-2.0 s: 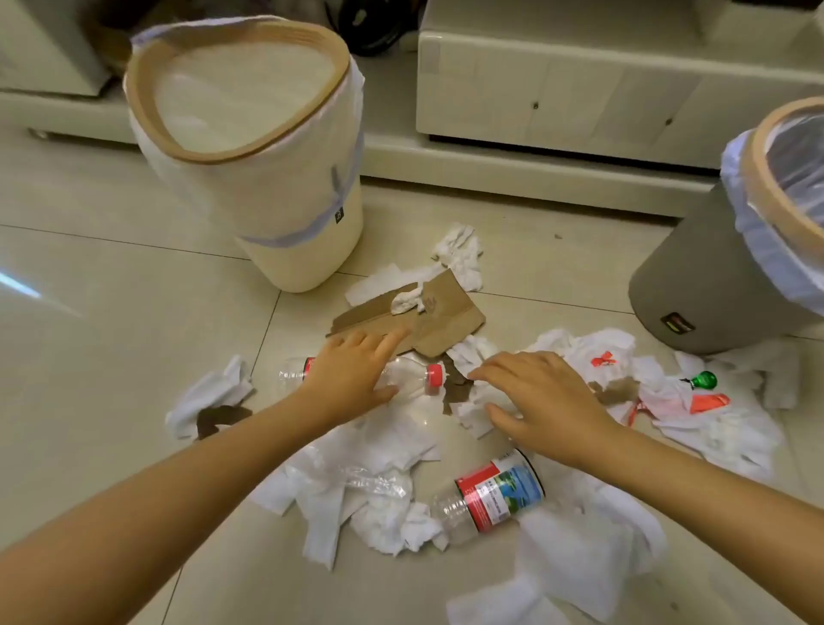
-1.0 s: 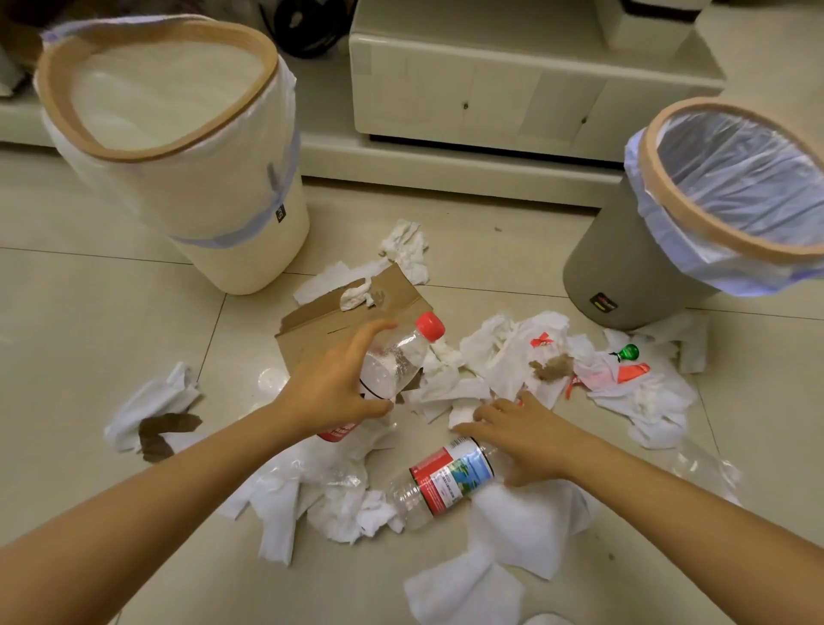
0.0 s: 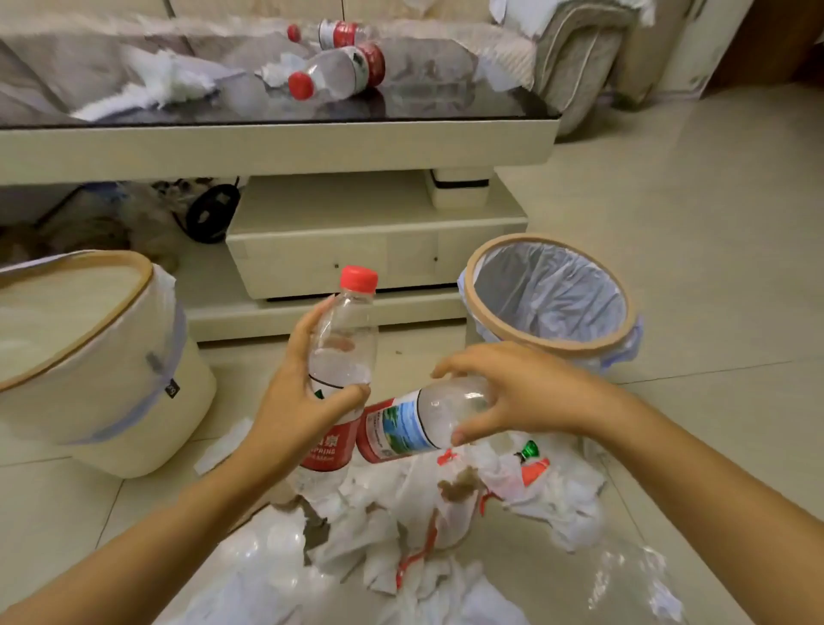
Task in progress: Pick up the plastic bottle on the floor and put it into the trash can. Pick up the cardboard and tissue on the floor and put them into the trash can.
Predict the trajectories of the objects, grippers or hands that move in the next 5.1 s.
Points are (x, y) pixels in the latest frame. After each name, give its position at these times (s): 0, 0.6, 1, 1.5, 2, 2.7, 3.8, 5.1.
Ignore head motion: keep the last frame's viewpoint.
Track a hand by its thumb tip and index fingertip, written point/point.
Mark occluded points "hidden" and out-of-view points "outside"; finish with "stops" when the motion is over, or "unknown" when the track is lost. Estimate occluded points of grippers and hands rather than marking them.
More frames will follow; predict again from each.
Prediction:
plastic bottle with red cap and red label: (340, 370) (545, 213) (517, 270) (511, 327) (508, 321) (502, 282) (502, 282) hidden
plastic bottle with red and blue label: (415, 421) (614, 216) (571, 290) (542, 314) (549, 314) (542, 308) hidden hidden
large cardboard piece with small tissue: (264, 500) (264, 500) (264, 500) (264, 500) (264, 500) (264, 500) (277, 469) (198, 499)
left hand: (371, 389)/(331, 297) (575, 203)/(528, 159) (537, 258)/(512, 228) (516, 288)/(513, 249) (518, 279)/(515, 255) (376, 330)/(366, 313) (292, 457)/(262, 409) (214, 452)/(198, 440)
right hand: (447, 437)/(424, 371) (588, 233)/(610, 177) (564, 288)/(559, 259) (550, 291)/(539, 274) (537, 288)/(530, 263) (417, 307)/(404, 283) (298, 475)/(299, 462) (306, 531)/(308, 472)

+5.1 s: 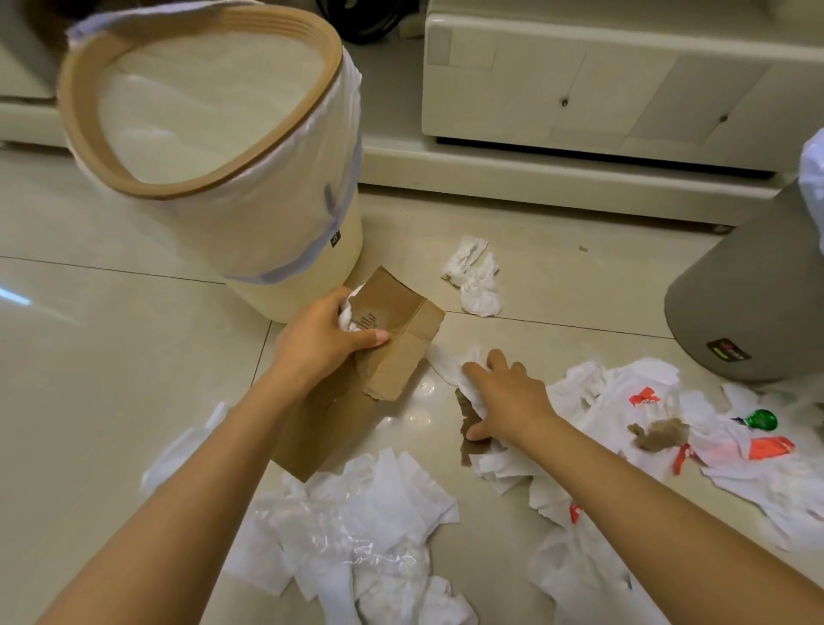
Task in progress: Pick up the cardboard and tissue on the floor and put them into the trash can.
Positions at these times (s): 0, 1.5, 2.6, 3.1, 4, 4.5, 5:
large cardboard piece with small tissue: (358, 371) (269, 349) outside (170, 93) (202, 150) stops
torn cardboard scrap with tissue: (474, 415) (433, 318) outside (193, 21) (214, 91) hidden hidden
left hand: (389, 330)/(368, 309) (304, 288)/(276, 250) outside (156, 39)/(130, 14) (168, 65)/(183, 64) (161, 54)/(164, 30) (442, 214)/(432, 185)
right hand: (466, 434)/(467, 370) (428, 297)/(414, 283) outside outside (205, 78)/(195, 52) (228, 61)/(230, 70) (462, 213)/(452, 186)

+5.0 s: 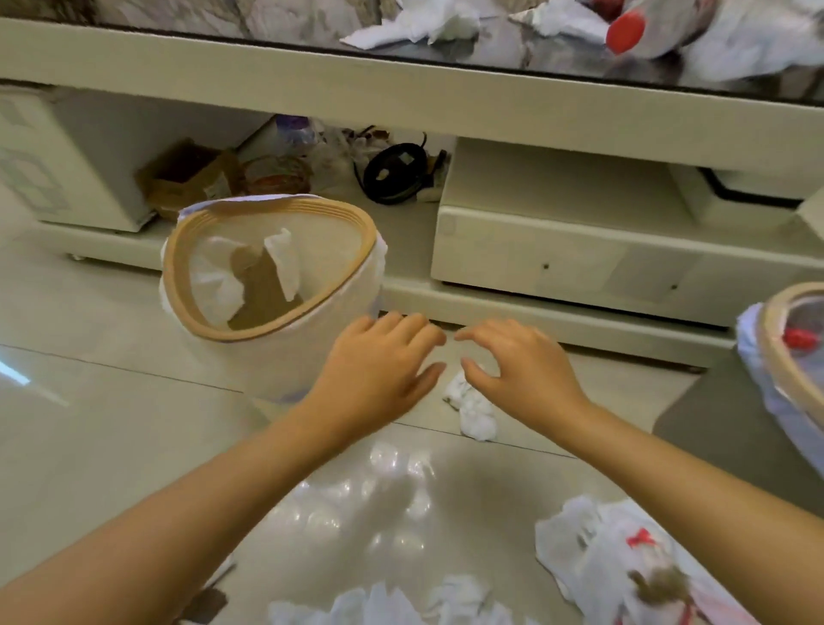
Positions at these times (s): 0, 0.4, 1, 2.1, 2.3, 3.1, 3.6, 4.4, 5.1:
small crumpled tissue: (472, 406) (472, 406) (477, 381) (506, 438) (491, 448) (305, 253) (255, 278) (265, 259) hidden
white tissue sheet: (569, 539) (569, 539) (569, 539) (550, 548) (548, 514) (382, 294) (284, 207) (316, 283) hidden
left hand: (445, 364)/(439, 339) (497, 422)/(492, 379) (511, 442)/(499, 382) (513, 459)/(512, 431) (509, 465)/(500, 440) (327, 254)/(314, 248) (265, 244)/(259, 240) (257, 268)/(262, 259) (287, 273)/(279, 260)
right hand: (462, 360)/(455, 337) (535, 461)/(527, 429) (613, 563)/(618, 511) (570, 539)/(554, 520) (552, 493)/(548, 482) (379, 273)/(392, 269) (277, 180)/(297, 184) (308, 257)/(299, 235) (310, 290)/(302, 268)

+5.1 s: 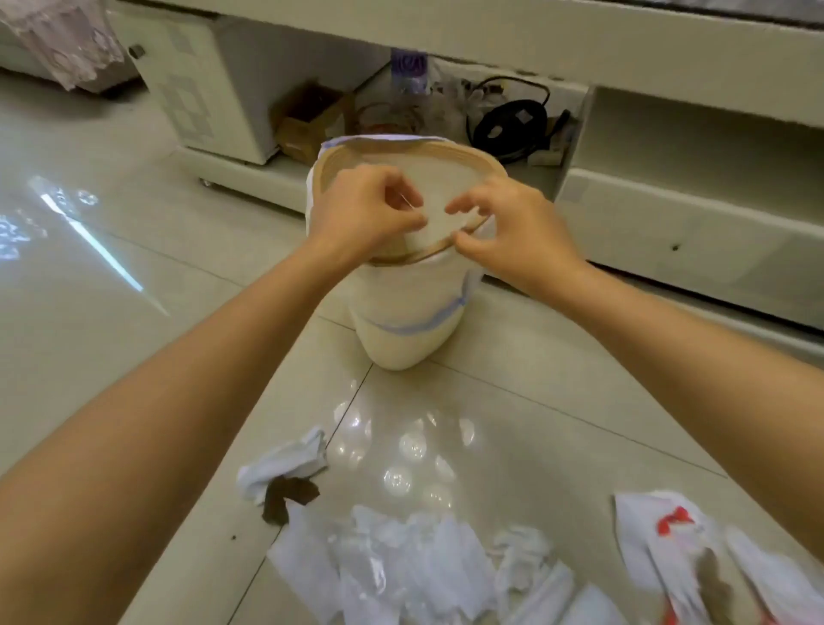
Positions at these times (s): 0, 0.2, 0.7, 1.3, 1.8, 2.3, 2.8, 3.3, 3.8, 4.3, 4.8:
tissue with cardboard scrap and clear film: (283, 474) (283, 474) (283, 474) (283, 474) (324, 536) (269, 537) (287, 537) (275, 496) (290, 442) (323, 336) (352, 161)
bunch of white tissue sheets: (412, 564) (412, 564) (412, 564) (412, 564) (412, 564) (382, 595) (386, 623) (401, 554) (408, 510) (445, 399) (417, 215)
left hand: (428, 213)/(421, 200) (431, 294)/(426, 277) (377, 471)/(372, 446) (336, 557)/(301, 462) (328, 555)/(333, 528) (259, 503)/(258, 509) (279, 503)/(274, 514) (256, 475)/(255, 475) (258, 423)/(267, 419) (287, 320)/(294, 310) (345, 127)/(352, 114)
right hand: (451, 232)/(443, 210) (462, 305)/(453, 281) (407, 477)/(396, 454) (385, 546)/(374, 519) (372, 583)/(365, 503) (380, 620)/(348, 509) (390, 577)/(376, 577) (395, 515)/(395, 516) (418, 474)/(414, 470) (458, 361)/(454, 358) (446, 158)/(454, 153)

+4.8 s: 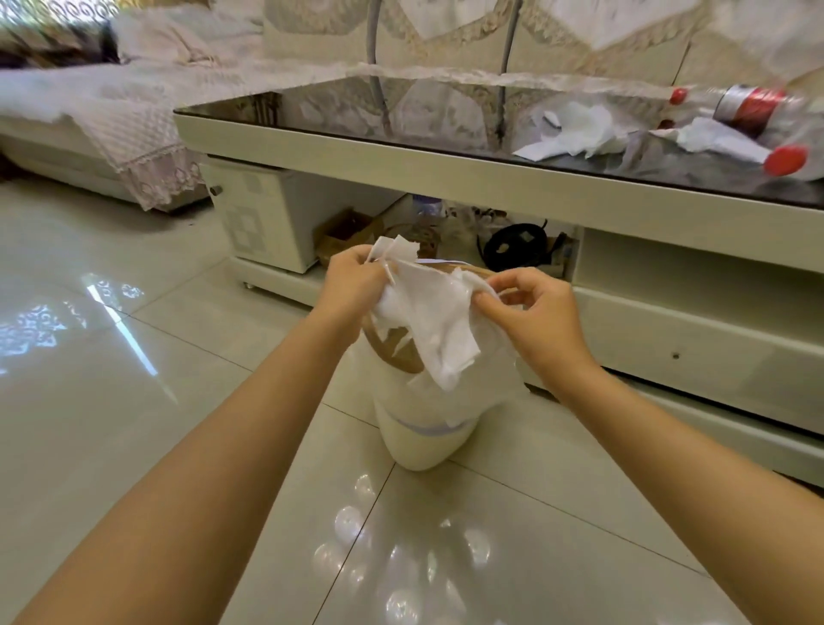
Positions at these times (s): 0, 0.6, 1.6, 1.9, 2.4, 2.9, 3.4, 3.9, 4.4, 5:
tissue with cardboard scrap and clear film: (393, 283) (417, 319) hidden hidden hidden hidden hidden hidden hidden hidden
bunch of white tissue sheets: (448, 329) (467, 320) (432, 331) stops
left hand: (393, 262)/(397, 252) (407, 295)/(406, 287) (378, 302)/(406, 296) (431, 310)/(438, 298) (523, 541)/(525, 531) outside/(506, 624) outside (499, 624)/(506, 601) (465, 622)/(474, 602) (449, 620)/(458, 599)
right hand: (476, 291)/(481, 286) (475, 263)/(478, 263) (449, 290)/(447, 281) (480, 352)/(478, 339) outside/(566, 611) outside outside outside outside outside

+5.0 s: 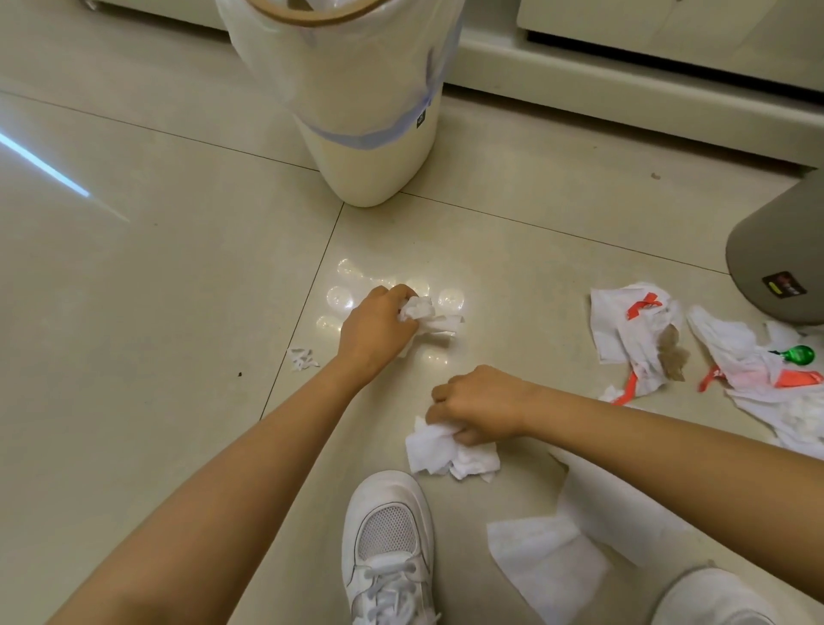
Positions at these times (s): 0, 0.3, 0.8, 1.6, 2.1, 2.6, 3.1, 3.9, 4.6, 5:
crumpled white tissue pieces: (427, 316) (424, 313) (402, 294) outside outside outside hidden hidden hidden hidden
folded white tissues: (444, 448) (447, 397) (460, 334) outside outside outside outside outside hidden hidden
crumpled tissue wad: (466, 460) (461, 423) (448, 364) outside outside outside (343, 37) hidden hidden hidden
left hand: (408, 315)/(415, 300) (404, 313)/(412, 299) (388, 293)/(397, 280) outside outside outside outside (595, 66)/(584, 55) (635, 338)/(614, 285) (695, 344)/(642, 301)
right hand: (461, 427)/(447, 416) (459, 381)/(451, 379) (471, 323)/(467, 330) outside outside outside outside (610, 138)/(612, 132) (695, 369)/(701, 340) (667, 371)/(675, 339)

